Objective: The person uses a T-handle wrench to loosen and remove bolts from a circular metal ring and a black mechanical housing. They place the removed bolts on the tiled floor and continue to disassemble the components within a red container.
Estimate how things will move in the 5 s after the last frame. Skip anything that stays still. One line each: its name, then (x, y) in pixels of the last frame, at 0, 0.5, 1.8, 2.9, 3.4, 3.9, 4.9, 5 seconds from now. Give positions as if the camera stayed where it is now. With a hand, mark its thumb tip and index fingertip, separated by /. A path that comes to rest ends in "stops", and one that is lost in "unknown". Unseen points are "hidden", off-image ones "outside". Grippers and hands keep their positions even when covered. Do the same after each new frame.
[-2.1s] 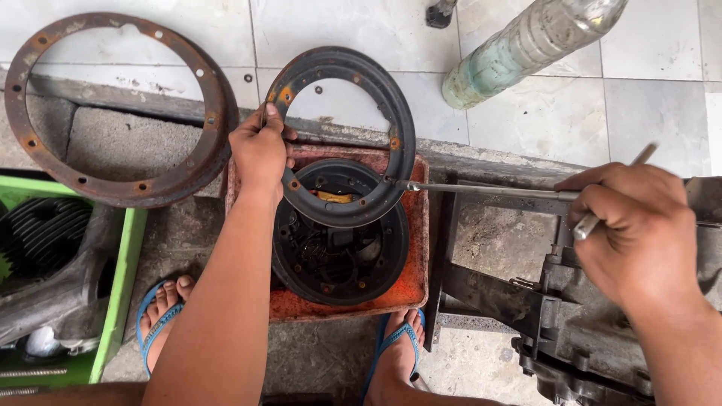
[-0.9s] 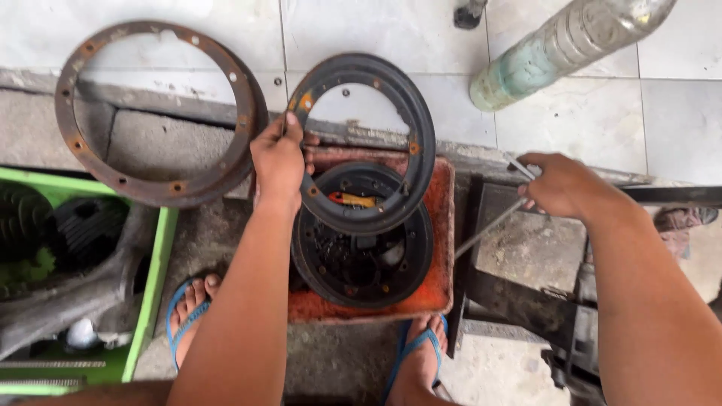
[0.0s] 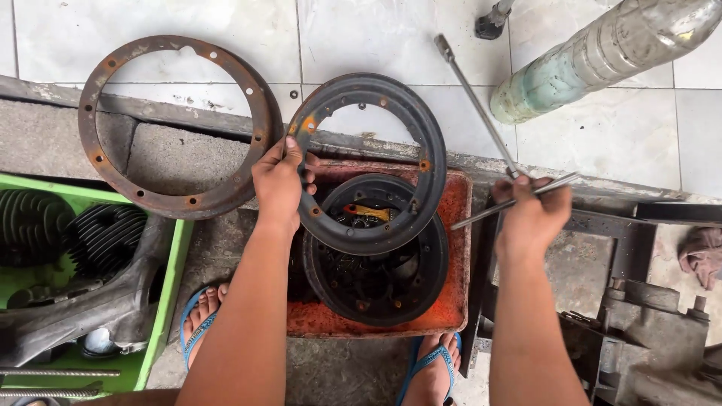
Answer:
T-handle socket wrench: (492, 131) (464, 124) (444, 83) stops
dark metal rim ring with rusty underside: (367, 164) (366, 166) (371, 167) (279, 120) (341, 130) (349, 113) (188, 126) (185, 126)
small rusty bolt: (413, 206) (412, 208) (422, 204) hidden (371, 117) stops
left hand: (290, 140)/(306, 139) (290, 140)/(302, 139) (296, 145)/(305, 143) (151, 127)/(186, 132) (219, 112)/(254, 128) (248, 137)/(236, 116) outside outside/(3, 86)
right hand: (524, 179)/(536, 187) (483, 172)/(500, 172) (426, 210)/(431, 206) (383, 125)/(384, 126) (456, 112)/(397, 134) (520, 151)/(454, 180) (158, 229)/(179, 197) (159, 228)/(178, 196)

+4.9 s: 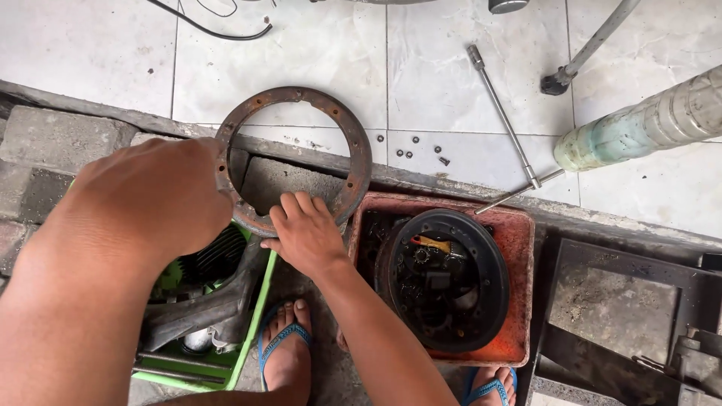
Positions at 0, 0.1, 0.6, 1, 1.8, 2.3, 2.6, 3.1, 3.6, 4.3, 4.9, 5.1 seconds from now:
T-handle socket wrench: (510, 132) (510, 132) (510, 132) (510, 132) (510, 132) (510, 132) (510, 132) (510, 132) (510, 132) (536, 142) (662, 311) outside
black round wheel-rim housing: (442, 281) (442, 281) (442, 281) (448, 280) (489, 310) (488, 325) (451, 320) (421, 304) (412, 285) (400, 282) (402, 285) (403, 293)
left hand: (203, 199)/(210, 173) (211, 199)/(220, 141) (297, 206)/(296, 181) (400, 236)/(410, 240) (455, 246)/(452, 246) (455, 248)/(453, 253) (442, 271)/(432, 277) (384, 279)/(334, 239) (374, 264)/(342, 253) (356, 266)/(321, 232) (361, 268)/(357, 219) (379, 270)/(364, 221)
right hand: (265, 247)/(286, 222) (265, 247)/(285, 221) (322, 267)/(327, 255) (396, 330)/(414, 309) (452, 328)/(456, 320) (479, 341)/(481, 313) (431, 367)/(453, 341) (382, 365)/(395, 357) (509, 220)/(509, 219) (563, 172)/(556, 173) outside/(701, 316) outside

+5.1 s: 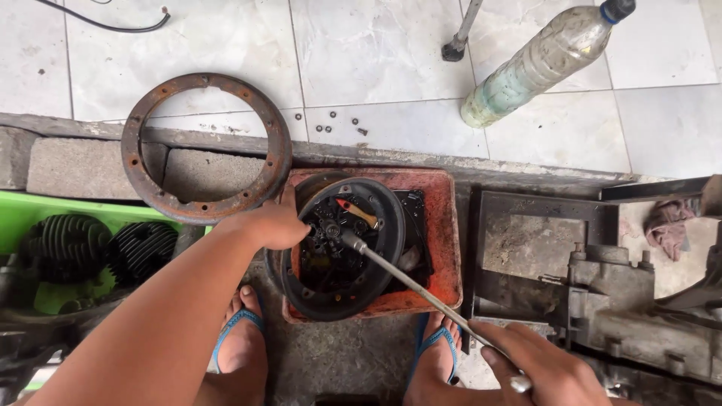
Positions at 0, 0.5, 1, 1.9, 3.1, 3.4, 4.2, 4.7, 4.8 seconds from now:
T-handle socket wrench: (440, 306) (416, 335) (417, 349) (411, 344) (436, 329) (440, 314) (433, 322) stops
left hand: (308, 227)/(291, 186) (291, 232)/(288, 194) stops
right hand: (488, 353)/(471, 323) (469, 373)/(439, 342) (450, 370)/(440, 359) (453, 394)/(436, 359) (521, 367)/(477, 366) (496, 349)/(477, 335) outside/(474, 339) (480, 373)/(480, 323) (490, 339)/(497, 319)

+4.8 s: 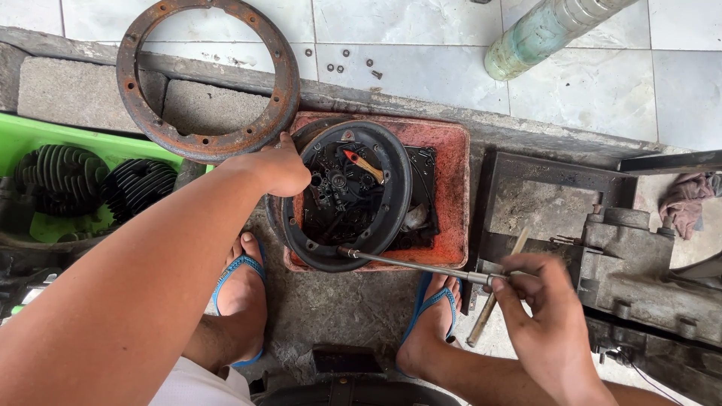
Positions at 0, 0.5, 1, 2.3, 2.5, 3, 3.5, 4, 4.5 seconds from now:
T-handle socket wrench: (438, 270) (432, 272) (435, 278) (457, 273) (477, 258) (472, 253) (463, 253) (455, 249) (471, 235)
right hand: (496, 289)/(506, 269) (522, 301)/(466, 287) (483, 311)/(484, 262) (504, 295)/(488, 282) (520, 285)/(506, 269) (511, 281)/(500, 266) (502, 266)/(489, 267) (524, 304)/(477, 267) (527, 274)/(534, 228)

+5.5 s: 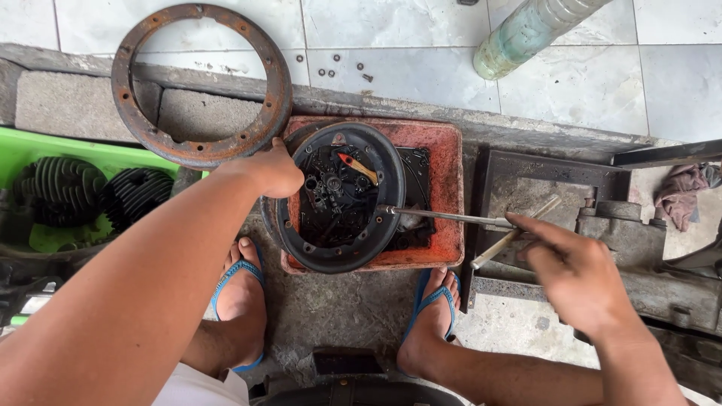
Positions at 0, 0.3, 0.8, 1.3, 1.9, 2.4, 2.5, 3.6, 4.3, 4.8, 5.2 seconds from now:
T-handle socket wrench: (463, 218) (468, 221) (471, 241) (471, 239) (468, 230) (469, 234) (469, 237) (461, 254) (416, 248) (412, 225) (445, 199)
left hand: (288, 176)/(282, 139) (286, 179)/(280, 139) (304, 167)/(278, 136) (290, 175)/(279, 138) (289, 173)/(279, 143) (286, 176)/(280, 143) (293, 172)/(275, 148) (287, 174)/(278, 140) (289, 175)/(278, 142) (287, 176)/(279, 140) (297, 174)/(274, 145)
right hand: (537, 255)/(510, 216) (512, 249)/(553, 193) (492, 234)/(542, 208) (523, 261)/(557, 255) (504, 246)/(497, 230) (490, 256)/(534, 183) (492, 256)/(549, 190) (515, 290)/(481, 259) (459, 279)/(439, 262) (466, 266)/(438, 241) (479, 224)/(464, 216)

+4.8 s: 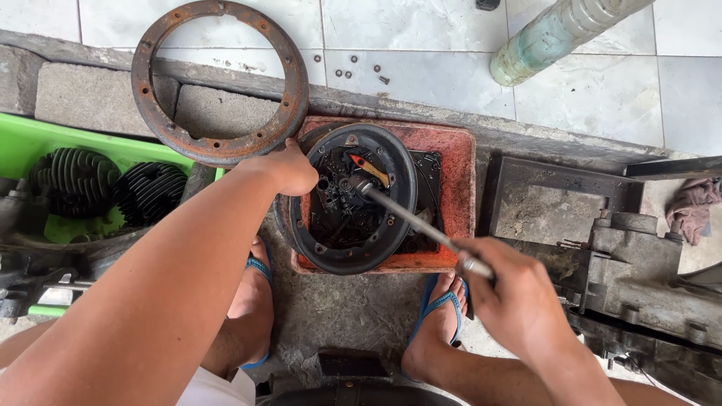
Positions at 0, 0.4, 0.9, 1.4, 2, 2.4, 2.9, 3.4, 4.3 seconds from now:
T-handle socket wrench: (426, 229) (461, 205) (455, 171) (458, 166) (486, 166) (486, 170) (484, 175) (491, 166) (494, 178)
left hand: (302, 175)/(294, 139) (311, 173)/(288, 144) (299, 173)/(299, 139) (298, 168)/(300, 135) (311, 168)/(315, 131) (310, 166)/(318, 130) (308, 166)/(313, 131) stops
right hand: (480, 272)/(452, 246) (494, 231)/(479, 222) (509, 203)/(480, 187) (525, 179)/(463, 161) (532, 192)/(520, 137) (547, 211)/(516, 207) (547, 212)/(505, 165) (551, 215)/(503, 179) (531, 182)/(526, 189)

